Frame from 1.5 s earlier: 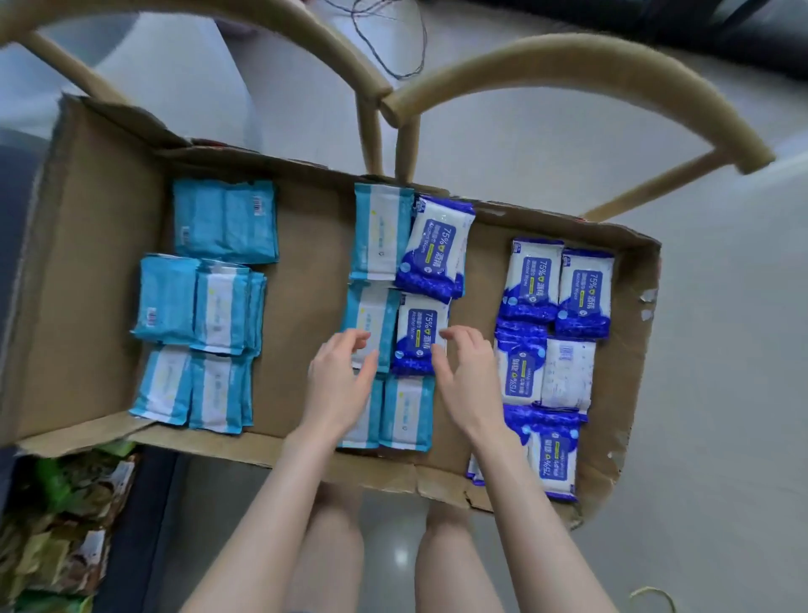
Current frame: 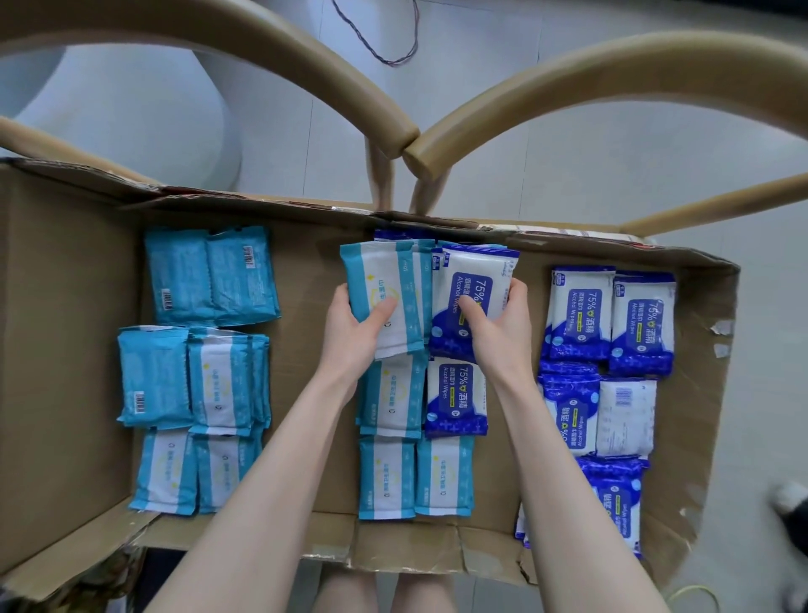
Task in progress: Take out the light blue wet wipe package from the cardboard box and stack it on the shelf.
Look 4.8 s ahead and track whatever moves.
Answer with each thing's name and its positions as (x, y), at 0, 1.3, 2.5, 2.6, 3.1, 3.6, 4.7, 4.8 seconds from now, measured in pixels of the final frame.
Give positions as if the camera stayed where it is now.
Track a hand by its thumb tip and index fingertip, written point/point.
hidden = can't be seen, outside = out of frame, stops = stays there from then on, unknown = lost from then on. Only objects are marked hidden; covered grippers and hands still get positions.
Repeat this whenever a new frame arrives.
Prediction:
light blue wet wipe pack: (383, 298) (398, 323) (146, 398) (135, 352) (165, 277) (158, 279) stops
light blue wet wipe pack: hidden (467, 286) (235, 391) (214, 360) (225, 280) stops
dark blue alcohol wipe packs: (470, 301) (465, 388) stops
left hand: (392, 295)/(375, 280) (407, 318)/(393, 305) (146, 389)/(134, 370) (136, 347)/(120, 324) (170, 278)/(129, 243) (126, 309)/(137, 286) (385, 496)/(354, 467) (392, 484)/(354, 462)
right hand: (464, 292)/(492, 278) (461, 293)/(497, 279) (222, 376)/(246, 358) (204, 348)/(229, 327) (215, 274)/(257, 242) (201, 298)/(226, 274) (441, 493)/(455, 472) (440, 483)/(465, 462)

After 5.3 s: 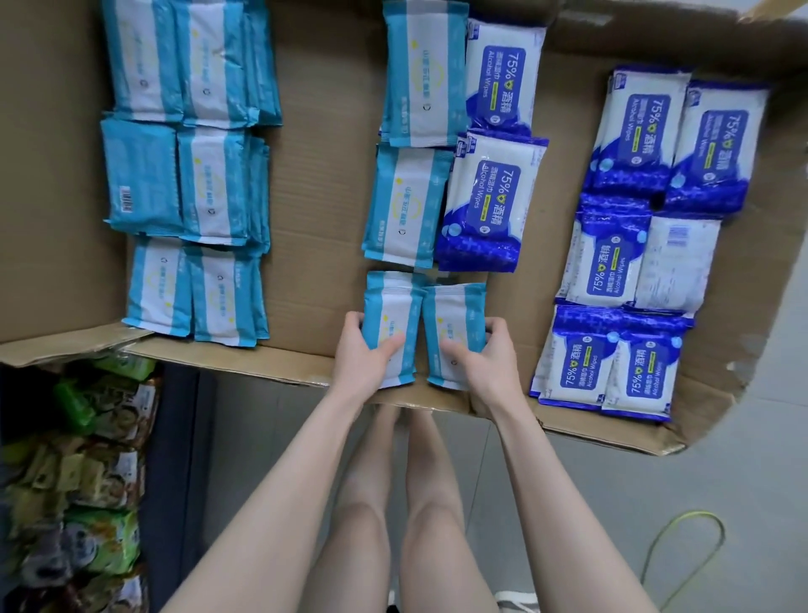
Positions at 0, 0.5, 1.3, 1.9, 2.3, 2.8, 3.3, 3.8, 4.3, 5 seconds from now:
dark blue alcohol wipe packs: (492, 201) (492, 201) (492, 201) (492, 201) (492, 201) (492, 201) (496, 197) (525, 214) (496, 218) (531, 234)
light blue wet wipe pack: (391, 327) (270, 339) (144, 280) (136, 287) stops
light blue wet wipe pack: (454, 334) (361, 333) (209, 294) stops
left hand: (400, 333)/(379, 321) (275, 327)/(267, 302) (141, 277)/(135, 256) (82, 264)/(94, 237) (142, 223)/(161, 201) (404, 231)/(404, 216) (465, 180)/(462, 176) (453, 194)/(453, 192) (452, 194)/(455, 195) (479, 191)/(466, 198)
right hand: (443, 337)/(468, 322) (361, 315)/(368, 304) (198, 281)/(252, 255) (188, 263)/(226, 242) (267, 235)/(292, 220) (484, 222)/(488, 217) (485, 183)/(518, 178) (511, 193)/(534, 191) (483, 200)/(495, 201) (524, 218)/(523, 214)

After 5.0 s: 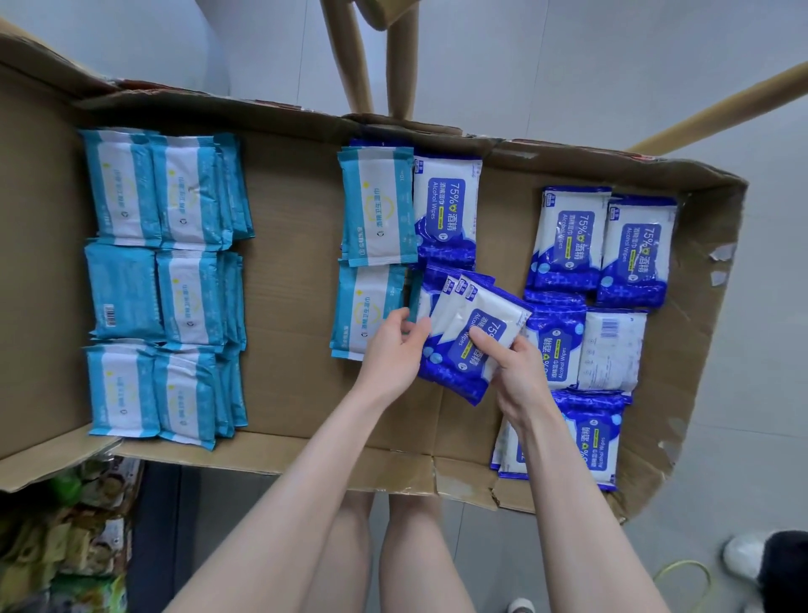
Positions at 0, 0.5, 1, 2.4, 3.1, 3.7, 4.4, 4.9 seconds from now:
dark blue alcohol wipe packs: (477, 339) (470, 377) (549, 386) (639, 257) (651, 261) stops
dark blue alcohol wipe packs: (436, 316) (403, 364) (463, 367) (580, 253) stops
light blue wet wipe pack: (369, 311) (369, 311) (369, 311) (369, 311) (369, 311) (372, 310) (367, 320) (308, 356)
light blue wet wipe pack: hidden (452, 302) (452, 302) (452, 302) (452, 302) (441, 313) (437, 322) (401, 363)
left hand: (428, 309)/(420, 305) (407, 338)/(421, 332) (477, 349)/(453, 337) (598, 263)/(571, 243) (375, 353)/(375, 342) (370, 310)/(348, 297) (371, 325)/(352, 310) (302, 346)/(295, 325)
right hand: (468, 331)/(470, 321) (469, 371)/(458, 350) (555, 372)/(556, 352) (660, 260)/(676, 228) (466, 345)/(470, 332) (427, 311)/(471, 303) (427, 320)/(457, 308) (396, 353)/(409, 332)

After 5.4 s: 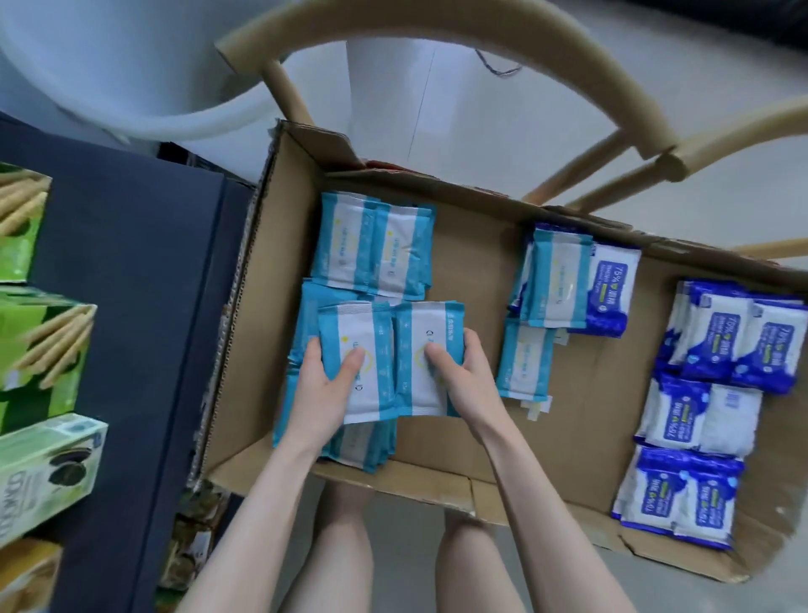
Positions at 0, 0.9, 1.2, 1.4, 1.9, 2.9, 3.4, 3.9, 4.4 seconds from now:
light blue wet wipe pack: (359, 361) (334, 239) stops
light blue wet wipe pack: (429, 358) (389, 249) stops
light blue wet wipe pack: (525, 360) (525, 360) (525, 360) (525, 360) (525, 360) (518, 354) (519, 364) (453, 394) (320, 340)
light blue wet wipe pack: (559, 278) (559, 278) (559, 278) (559, 278) (559, 278) (573, 359) (566, 382) (513, 399) (374, 349)
left hand: (362, 345)/(352, 329) (339, 233)/(310, 209) (329, 239)/(319, 208) (357, 251)/(359, 229) (521, 330)/(517, 317) (522, 337)/(507, 330) (535, 357)/(517, 353) (457, 381)/(444, 363) (319, 329)/(305, 307)
right hand: (431, 340)/(439, 328) (379, 238)/(429, 214) (398, 246)/(418, 224) (442, 262)/(453, 246) (577, 337)/(574, 325) (585, 348)/(591, 337) (574, 369)/(583, 365) (522, 385)/(526, 373) (378, 333)/(389, 321)

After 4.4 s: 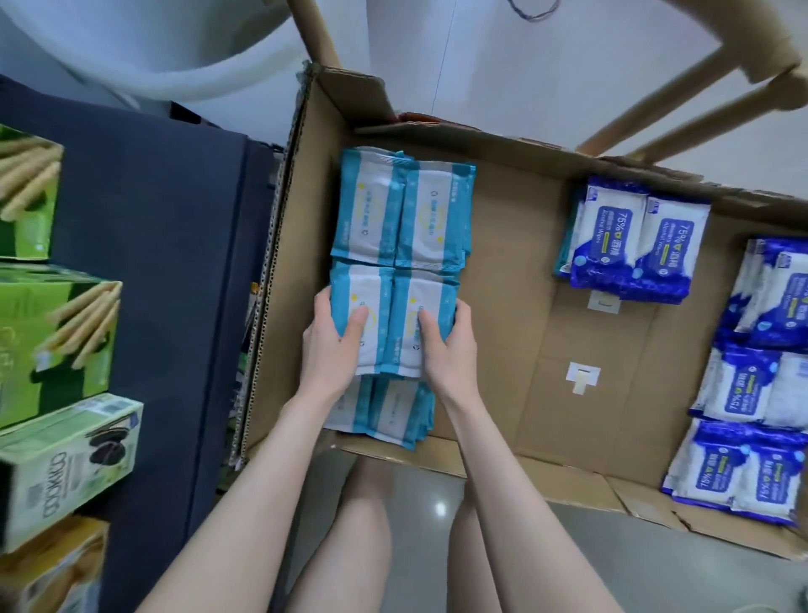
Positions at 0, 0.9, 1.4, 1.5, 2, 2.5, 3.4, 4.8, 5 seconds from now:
light blue wet wipe pack: (361, 317) (347, 306) stops
dark blue alcohol wipe packs: (607, 235) (607, 235) (607, 235) (607, 235) (607, 235) (599, 230) (646, 307) (756, 393) (767, 390)
dark blue alcohol wipe packs: (669, 248) (669, 248) (669, 248) (669, 248) (669, 248) (653, 246) (710, 335) outside outside
left hand: (361, 305)/(344, 282) (342, 312)/(338, 284) (512, 339)/(511, 326) (550, 351)/(550, 343) (642, 281)/(623, 262) (619, 229)/(570, 221) (665, 290)/(646, 277) (779, 393)/(734, 350) (779, 390)/(745, 361)
right hand: (425, 307)/(435, 295) (428, 319)/(446, 292) (615, 364)/(613, 345) (652, 375)/(648, 359) (722, 289)/(711, 279) (657, 235)/(680, 233) (735, 309)/(722, 308) outside outside

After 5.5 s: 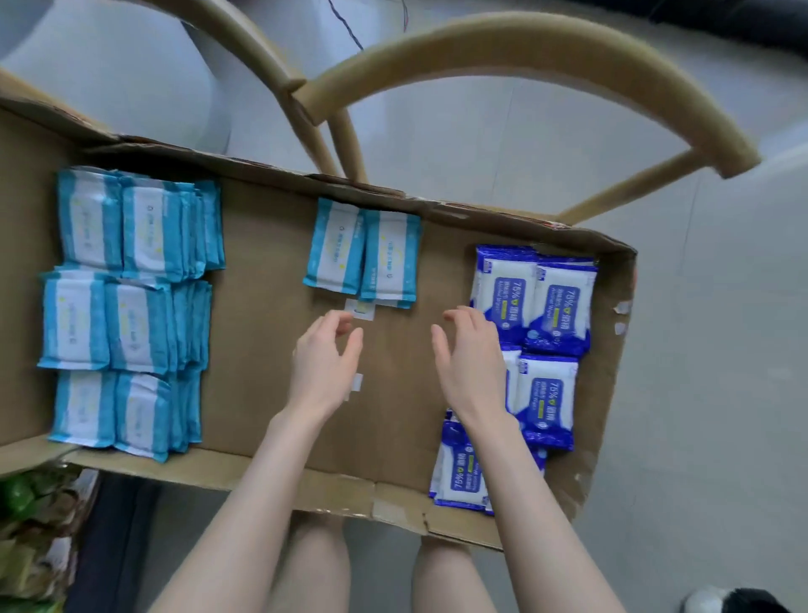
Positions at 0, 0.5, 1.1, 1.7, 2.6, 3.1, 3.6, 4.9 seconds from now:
light blue wet wipe pack: (336, 246) (337, 246) (308, 291) (140, 422) (89, 391) (69, 395) outside hidden
light blue wet wipe pack: (390, 257) (389, 257) (366, 295) (222, 404) (148, 400) (135, 408) outside hidden
left hand: (355, 325)/(355, 316) (325, 250)/(311, 235) (303, 280)/(289, 279) (116, 417)/(114, 408) (60, 395)/(56, 367) (44, 405)/(24, 398) outside unknown
right hand: (437, 324)/(444, 313) (380, 258)/(410, 248) (346, 285)/(365, 279) (188, 400)/(205, 389) (113, 403)/(165, 379) (101, 422)/(112, 423) outside unknown

